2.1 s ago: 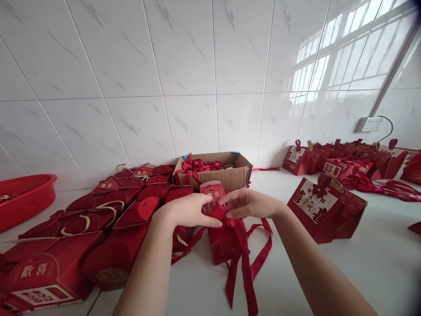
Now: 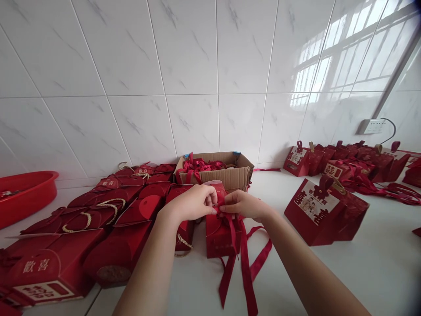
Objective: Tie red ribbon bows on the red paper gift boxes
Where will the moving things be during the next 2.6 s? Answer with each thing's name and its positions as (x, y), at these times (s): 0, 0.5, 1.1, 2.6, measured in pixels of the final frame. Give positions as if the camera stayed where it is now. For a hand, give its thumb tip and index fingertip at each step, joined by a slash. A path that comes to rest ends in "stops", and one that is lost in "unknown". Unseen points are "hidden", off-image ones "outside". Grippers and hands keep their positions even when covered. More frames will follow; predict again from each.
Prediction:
red paper gift box: (222, 231) (222, 230) (223, 230) (221, 215)
red satin ribbon: (237, 232) (237, 232) (239, 229) (233, 214)
left hand: (217, 212)/(215, 208) (225, 213)/(213, 214) (223, 214)/(215, 215) (225, 187)/(218, 188)
right hand: (219, 211)/(220, 216) (223, 209)/(232, 202) (225, 207)/(224, 209) (233, 186)/(247, 190)

